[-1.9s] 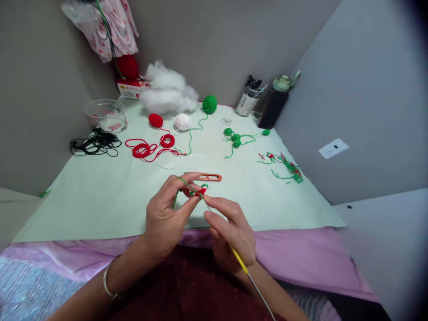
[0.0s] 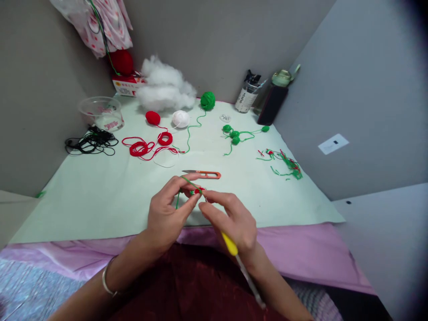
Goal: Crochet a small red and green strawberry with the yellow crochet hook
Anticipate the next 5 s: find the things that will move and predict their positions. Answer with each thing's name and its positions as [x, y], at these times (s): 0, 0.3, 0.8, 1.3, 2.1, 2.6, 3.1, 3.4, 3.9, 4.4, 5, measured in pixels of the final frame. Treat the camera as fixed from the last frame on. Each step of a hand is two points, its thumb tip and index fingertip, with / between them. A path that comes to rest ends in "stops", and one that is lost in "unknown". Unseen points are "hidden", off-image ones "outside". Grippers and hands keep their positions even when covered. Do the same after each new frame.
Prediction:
yellow crochet hook: [229, 243] [223, 250] [251, 239] [259, 234] [261, 217] [262, 217] [262, 220] [259, 209] [264, 225] [258, 242] [263, 215]
small red and green crochet piece: [197, 191] [204, 198] [199, 194] [198, 193] [199, 197] stops
left hand: [202, 192]/[200, 178] [209, 198]/[210, 178] [202, 197]/[210, 177] [206, 198]/[212, 180] [204, 199]/[210, 183] [207, 199]/[212, 183] [208, 197]/[212, 178] [207, 199]/[212, 182] stops
right hand: [209, 211]/[197, 204] [205, 212]/[197, 211] [220, 214]/[208, 207] [224, 213]/[212, 210] [231, 206]/[221, 205] [232, 207]/[223, 206] [233, 208]/[222, 207] [234, 200]/[227, 202] [233, 210]/[223, 209] [222, 220]/[213, 214] [236, 205]/[226, 204]

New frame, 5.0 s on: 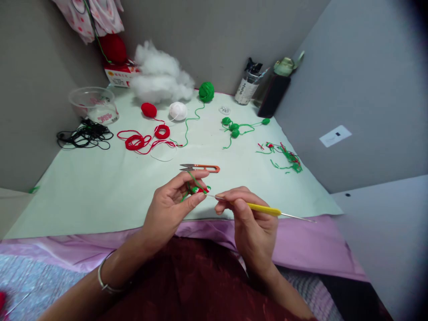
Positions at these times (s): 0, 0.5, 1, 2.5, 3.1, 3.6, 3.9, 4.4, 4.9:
yellow crochet hook: [263, 209] [270, 231] [267, 232] [253, 260] [248, 261] [267, 213] [223, 247] [249, 237] [247, 246]
left hand: [208, 193]/[208, 177] [209, 193]/[207, 186] [210, 194]/[207, 191] [204, 194]/[200, 170] [203, 196]/[206, 175] [208, 196]/[207, 178] [203, 188]/[200, 168] [209, 194]/[211, 168] [208, 191]/[207, 165]
right hand: [235, 199]/[225, 198] [234, 209]/[224, 203] [230, 211]/[220, 206] [220, 235]/[214, 212] [219, 225]/[210, 211] [226, 210]/[214, 210] [207, 207]/[196, 203] [219, 213]/[206, 206] [218, 217]/[205, 207]

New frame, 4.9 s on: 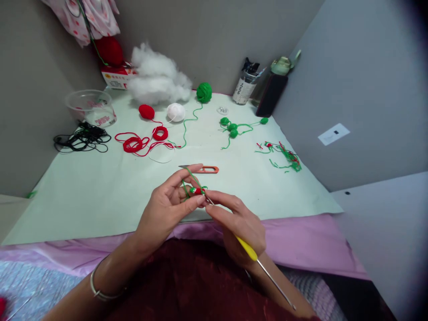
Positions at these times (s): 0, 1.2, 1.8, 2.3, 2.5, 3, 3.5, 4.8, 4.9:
yellow crochet hook: [246, 248] [255, 200] [245, 203] [260, 193] [244, 200] [256, 197] [252, 195] [272, 193] [267, 202]
small red and green crochet piece: [197, 191] [195, 193] [211, 197] [203, 196] [211, 198] [203, 193] [206, 202] [199, 198] [202, 199]
left hand: [206, 193]/[204, 167] [201, 197]/[210, 184] [211, 193]/[210, 175] [205, 190]/[209, 175] [211, 194]/[212, 174] [207, 188]/[211, 175] [210, 191]/[212, 169] [201, 187]/[202, 167] [205, 188]/[205, 173]
right hand: [217, 219]/[203, 210] [235, 195]/[227, 197] [220, 196]/[211, 190] [232, 189]/[223, 191] [223, 191]/[214, 191] [225, 191]/[217, 188] [227, 192]/[218, 192] [253, 188]/[243, 190] [243, 192]/[234, 193]

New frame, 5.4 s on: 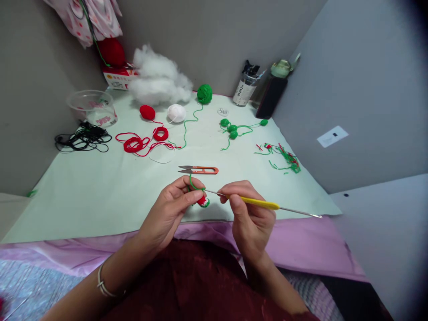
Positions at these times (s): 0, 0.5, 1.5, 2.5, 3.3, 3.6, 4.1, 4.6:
yellow crochet hook: [259, 203] [253, 227] [261, 194] [264, 192] [249, 197] [232, 229] [243, 203] [263, 192]
small red and green crochet piece: [203, 201] [207, 201] [201, 202] [204, 199] [212, 204] [204, 196] [205, 196] [207, 206]
left hand: [206, 191]/[203, 189] [209, 192]/[206, 187] [204, 190]/[208, 170] [208, 189]/[209, 173] [212, 196]/[213, 176] [211, 190]/[210, 173] [208, 192]/[204, 170] [209, 199]/[213, 180]
right hand: [230, 194]/[222, 194] [222, 207]/[212, 199] [239, 189]/[231, 191] [239, 189]/[230, 190] [224, 191]/[216, 189] [211, 203]/[201, 192] [219, 196]/[210, 189] [246, 189]/[239, 192]

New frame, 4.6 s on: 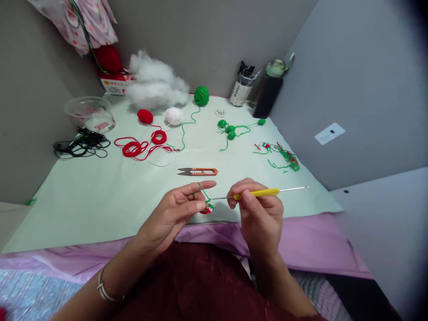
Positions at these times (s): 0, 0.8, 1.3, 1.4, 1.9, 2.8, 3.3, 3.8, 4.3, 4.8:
yellow crochet hook: [261, 193] [248, 168] [242, 170] [227, 185] [254, 157] [227, 176] [215, 159] [217, 145] [220, 133] [220, 133]
small red and green crochet piece: [207, 208] [196, 200] [192, 204] [192, 205] [189, 207] [191, 206] [195, 179] [206, 161] [208, 153] [213, 157]
left hand: [208, 201]/[212, 181] [207, 187]/[205, 179] [204, 189]/[203, 182] [205, 189]/[203, 182] [203, 192]/[201, 185] [203, 193]/[201, 187] [209, 168]/[207, 170] [213, 149]/[209, 154] [205, 152]/[203, 146] [216, 155]/[213, 156]
right hand: [244, 190]/[237, 193] [230, 175]/[220, 172] [219, 177]/[214, 174] [210, 187]/[202, 180] [231, 167]/[225, 170] [212, 188]/[207, 178] [207, 167]/[210, 175] unknown

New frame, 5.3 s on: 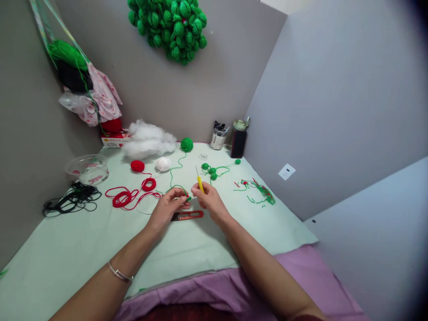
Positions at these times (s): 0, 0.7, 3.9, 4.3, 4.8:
yellow crochet hook: [200, 184] [195, 186] [213, 168] [165, 190] [149, 210]
small red and green crochet piece: [187, 199] [188, 197] [212, 196] stops
loose red yarn: [131, 195] [131, 195] [120, 198] [128, 195] [117, 194]
left hand: [191, 196]/[185, 196] [190, 194]/[187, 198] [132, 178]/[131, 183] [148, 164]/[147, 168] [117, 149]/[114, 154]
right hand: [192, 188]/[194, 190] [188, 193]/[190, 195] [190, 170]/[188, 163] [144, 199]/[148, 188] [140, 219]/[143, 221]

